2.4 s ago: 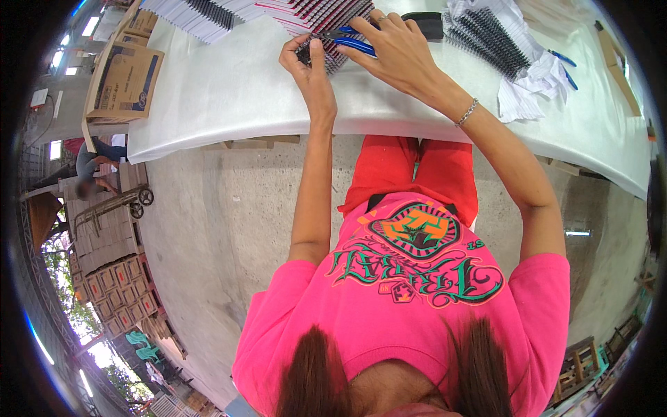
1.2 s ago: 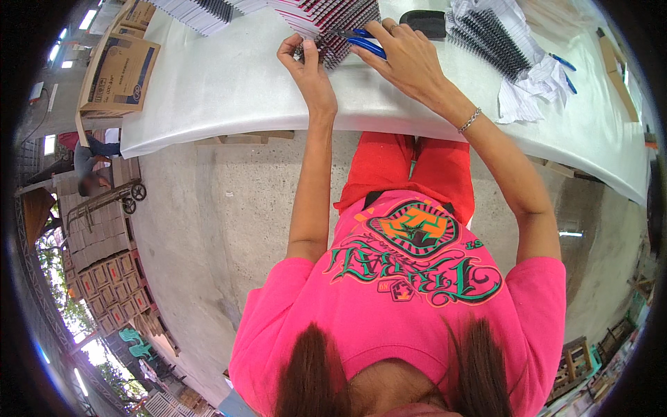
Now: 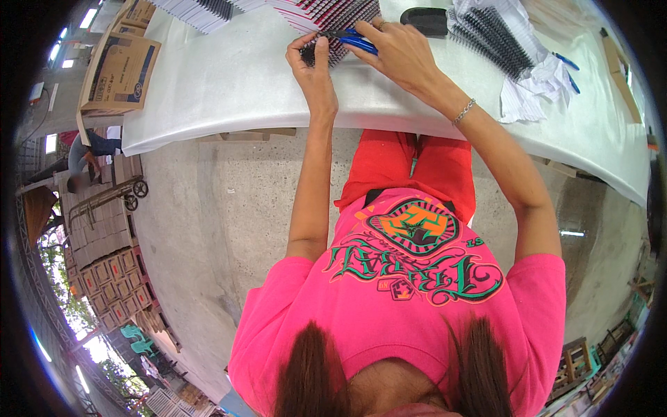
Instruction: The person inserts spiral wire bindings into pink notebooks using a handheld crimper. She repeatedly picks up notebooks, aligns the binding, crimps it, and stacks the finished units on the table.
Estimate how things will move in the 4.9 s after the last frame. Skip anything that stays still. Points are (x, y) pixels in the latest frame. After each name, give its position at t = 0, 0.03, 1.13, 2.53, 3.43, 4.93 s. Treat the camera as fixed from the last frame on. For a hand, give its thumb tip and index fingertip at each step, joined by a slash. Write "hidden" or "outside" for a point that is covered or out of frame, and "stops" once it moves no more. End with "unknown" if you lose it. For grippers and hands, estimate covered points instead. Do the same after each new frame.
blue-handled cutting pliers: (352, 40) (353, 41) (362, 46) (362, 48) (364, 50) (361, 54)
bunch of black spiral wire offcuts: (307, 54) (308, 54) (304, 57) (306, 62) (316, 61) (320, 67)
left hand: (318, 41)/(315, 36) (318, 41)/(315, 36) (314, 45)/(309, 40) (316, 48)/(312, 45) (330, 49)/(321, 46) (340, 57)/(325, 52)
right hand: (348, 49)/(358, 29) (348, 50)/(358, 32) (352, 54)/(366, 38) (352, 57)/(367, 43) (355, 59)/(367, 44) (357, 65)/(368, 45)

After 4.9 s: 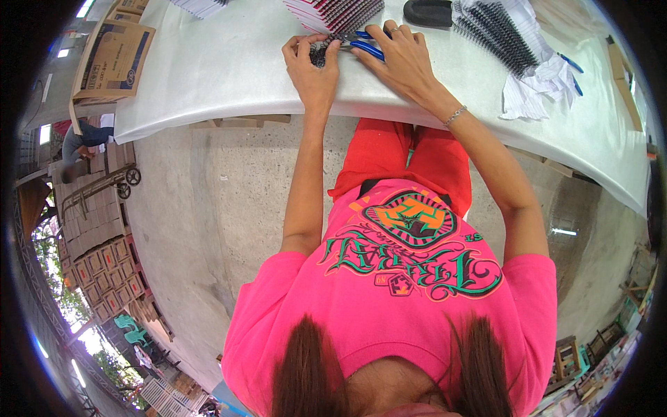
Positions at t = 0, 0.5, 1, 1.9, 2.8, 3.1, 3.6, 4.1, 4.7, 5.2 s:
blue-handled cutting pliers: (362, 42) (367, 43) (368, 45) (368, 48) (365, 48) (365, 51) (359, 49) (385, 46) (420, 42) (420, 42)
bunch of black spiral wire offcuts: (318, 53) (313, 56) (322, 52) (315, 53) (320, 54) (321, 54) (325, 54) (321, 57) (320, 60) (419, 75)
left hand: (339, 44)/(324, 38) (331, 45)/(316, 39) (342, 47)/(325, 37) (325, 43)/(316, 38) (333, 49)/(324, 42) (336, 48)/(319, 38) (346, 52)/(329, 43) (336, 54)/(324, 47) (337, 52)/(327, 48) (435, 82)/(433, 54)

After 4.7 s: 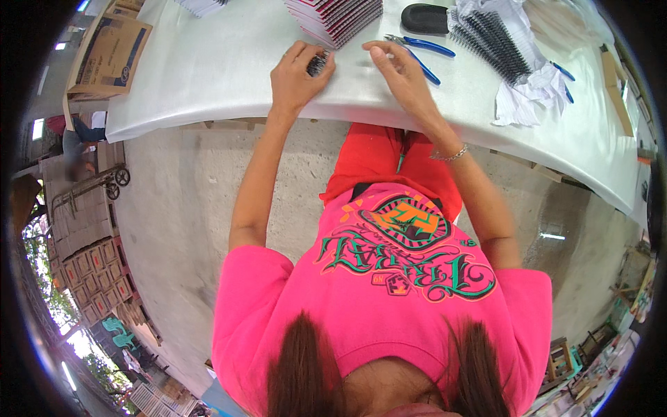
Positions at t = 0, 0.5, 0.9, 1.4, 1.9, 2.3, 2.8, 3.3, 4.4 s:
blue-handled cutting pliers: (418, 52) (418, 52) (418, 52) (418, 52) (412, 16) outside outside outside outside
bunch of black spiral wire offcuts: (317, 64) (414, 81) outside hidden hidden hidden hidden hidden hidden
left hand: (333, 56)/(324, 51) (429, 88)/(429, 60) (452, 67)/(449, 43) (318, 33)/(307, 23) unknown
right hand: (379, 50)/(366, 48) (423, 56)/(403, 47) outside outside (392, 37)/(413, 14) outside outside outside outside

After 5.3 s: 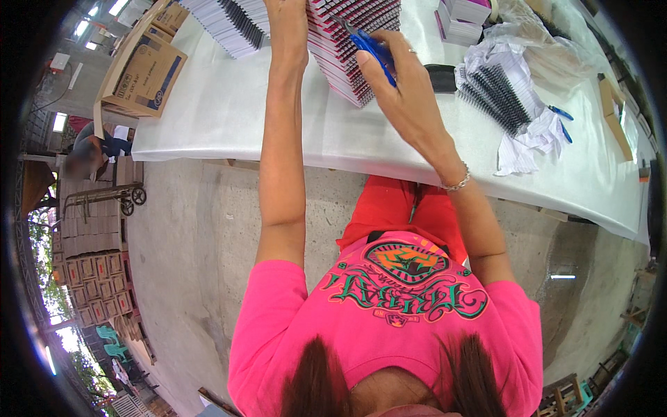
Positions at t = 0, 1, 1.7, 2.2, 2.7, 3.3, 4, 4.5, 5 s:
blue-handled cutting pliers: (369, 48) (362, 59) (365, 63) (372, 68) (365, 68) (370, 75) stops
right hand: (360, 59)/(370, 43) (354, 74)/(377, 43) (358, 75)/(378, 49) (363, 80)/(383, 51) (359, 82)/(379, 50) (364, 85)/(384, 58) (365, 87)/(382, 61) (364, 88)/(386, 59) (371, 81)/(372, 75)

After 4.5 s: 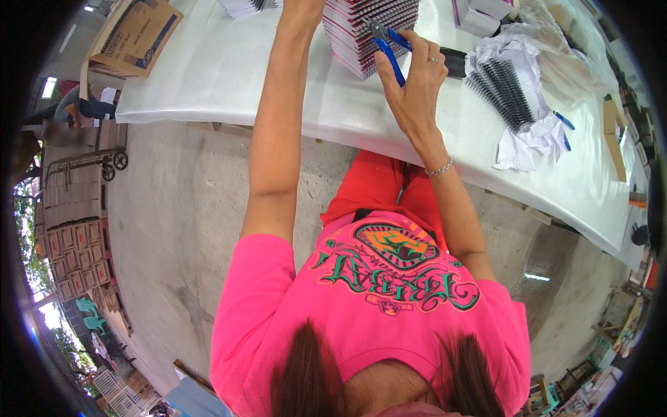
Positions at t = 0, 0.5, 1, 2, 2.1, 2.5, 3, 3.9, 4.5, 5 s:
blue-handled cutting pliers: (387, 47) (385, 45) (382, 56) (387, 61) (384, 61) (389, 65) (373, 77) (391, 70) (379, 81) (384, 73)
right hand: (372, 59)/(400, 34) (382, 53)/(381, 47) (371, 62)/(382, 49) (376, 72)/(396, 48) (375, 73)/(394, 48) (376, 68)/(383, 58) (378, 69)/(371, 77) (379, 79)/(395, 61) (378, 78)/(373, 81) (374, 83)/(392, 60)

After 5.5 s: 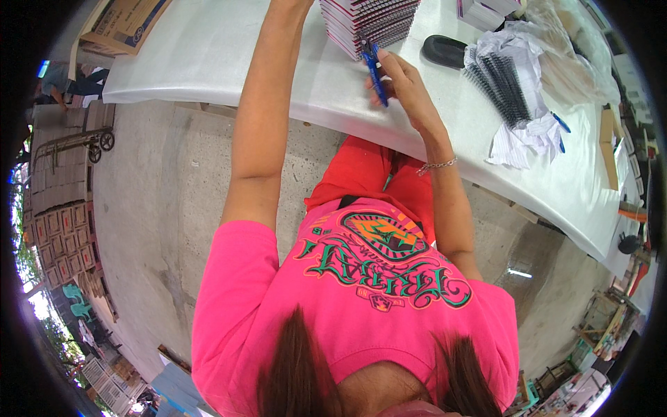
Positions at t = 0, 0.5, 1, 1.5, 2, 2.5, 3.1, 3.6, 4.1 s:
blue-handled cutting pliers: (373, 69) (383, 60) (381, 60) (389, 62) (381, 61) (387, 66) stops
right hand: (377, 57)/(369, 64) (372, 68)/(392, 48) (369, 66)/(388, 50) (377, 70)/(395, 51) (370, 69)/(388, 51) (375, 73)/(393, 52) (372, 72)/(386, 60) (376, 76)/(392, 57) (378, 70)/(386, 64)

